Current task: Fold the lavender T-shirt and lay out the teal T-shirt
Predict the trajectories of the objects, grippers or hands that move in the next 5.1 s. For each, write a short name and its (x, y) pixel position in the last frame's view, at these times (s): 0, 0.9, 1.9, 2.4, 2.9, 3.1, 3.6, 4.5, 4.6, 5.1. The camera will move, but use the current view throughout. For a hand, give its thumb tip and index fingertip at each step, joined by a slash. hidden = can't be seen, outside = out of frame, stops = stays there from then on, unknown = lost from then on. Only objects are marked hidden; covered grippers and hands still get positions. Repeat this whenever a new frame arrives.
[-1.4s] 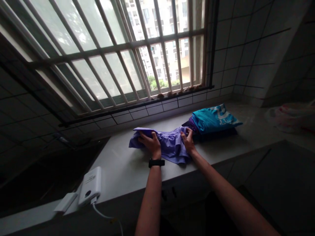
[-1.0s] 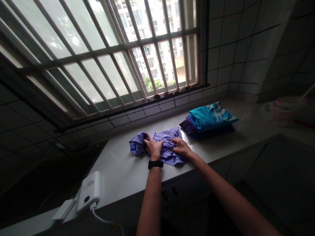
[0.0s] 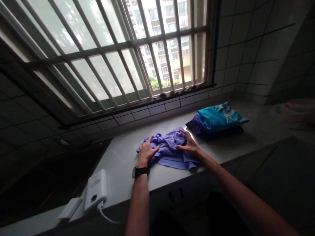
lavender T-shirt: (168, 149) (172, 169) (166, 164) (167, 164) (166, 166) (167, 165) stops
left hand: (158, 145)/(151, 136) (158, 163)/(157, 162) (152, 148)/(151, 143) (143, 150)/(141, 146) unknown
right hand: (178, 145)/(178, 131) (177, 144)/(178, 148) (180, 139)/(185, 129) (181, 141)/(176, 137) (181, 141)/(179, 135) (183, 142)/(174, 139) (185, 133)/(187, 129) (191, 136)/(190, 129) (190, 136)/(187, 131) (178, 139)/(175, 133)

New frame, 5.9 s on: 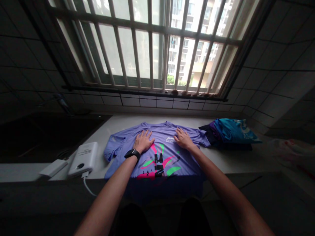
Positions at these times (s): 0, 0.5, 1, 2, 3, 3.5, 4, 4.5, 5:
right hand: (175, 137)/(176, 131) (178, 135)/(180, 130) (178, 136)/(180, 130) (182, 137)/(182, 131) (200, 126)/(199, 126) (197, 121)/(197, 118) (190, 120)/(189, 123) (181, 118)/(177, 118) (172, 136)/(170, 137)

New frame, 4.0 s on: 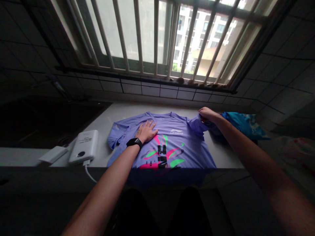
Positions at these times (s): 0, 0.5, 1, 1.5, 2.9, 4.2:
right hand: (195, 112)/(194, 115) (187, 109)/(182, 110) (175, 128)/(173, 128) (174, 129)/(171, 128) (175, 125)/(172, 125) (170, 132)/(169, 126)

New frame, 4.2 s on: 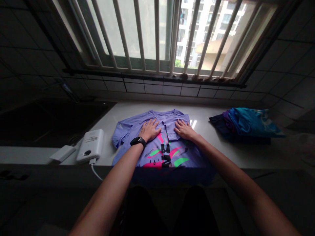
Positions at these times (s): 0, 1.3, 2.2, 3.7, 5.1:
lavender T-shirt: (165, 146) (161, 146) (165, 146) (166, 150) (167, 153)
left hand: (160, 129)/(159, 122) (116, 120)/(115, 121) (164, 136)/(164, 129) (167, 140)/(168, 131) (166, 146)/(168, 139)

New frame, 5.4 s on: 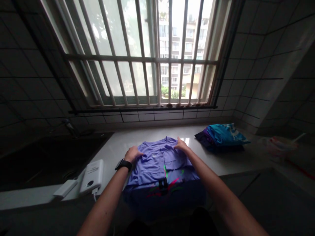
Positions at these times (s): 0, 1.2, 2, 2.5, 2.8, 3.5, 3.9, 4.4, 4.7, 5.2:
lavender T-shirt: (162, 172) (161, 174) (163, 159) (163, 159) (161, 160) (160, 158) (165, 159) (168, 160) (167, 167) (168, 161)
left hand: (142, 154)/(139, 153) (119, 191)/(126, 186) (149, 159)/(147, 151) (141, 167)/(144, 168) (141, 179)/(145, 177) (144, 174)/(142, 164) (156, 176)/(153, 166) (151, 189)/(151, 172) (134, 197)/(145, 189) (151, 158)/(154, 149)
right hand: (174, 147)/(175, 137) (204, 183)/(195, 180) (183, 150)/(177, 144) (194, 160)/(187, 158) (188, 165)/(184, 164) (185, 162)/(182, 155) (177, 164)/(172, 157) (172, 187)/(162, 178) (190, 194)/(179, 191) (180, 157)/(176, 149)

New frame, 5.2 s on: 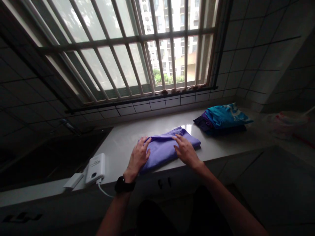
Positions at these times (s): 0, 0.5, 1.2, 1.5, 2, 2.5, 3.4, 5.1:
lavender T-shirt: (165, 149) (164, 145) (161, 147) (163, 155) (161, 153) (166, 143) (135, 138) (128, 135)
left hand: (148, 148)/(150, 139) (152, 154)/(153, 147) (162, 161)/(152, 153) (162, 171)/(159, 161) (138, 168)/(146, 162) (159, 142)/(153, 137) (143, 139)/(138, 136) (155, 142)/(158, 139)
right hand: (176, 144)/(172, 136) (177, 136)/(176, 126) (170, 146)/(167, 140) (177, 149)/(166, 143) (177, 164)/(170, 159) (176, 137)/(177, 130) (178, 133)/(177, 133) (215, 106)/(217, 109)

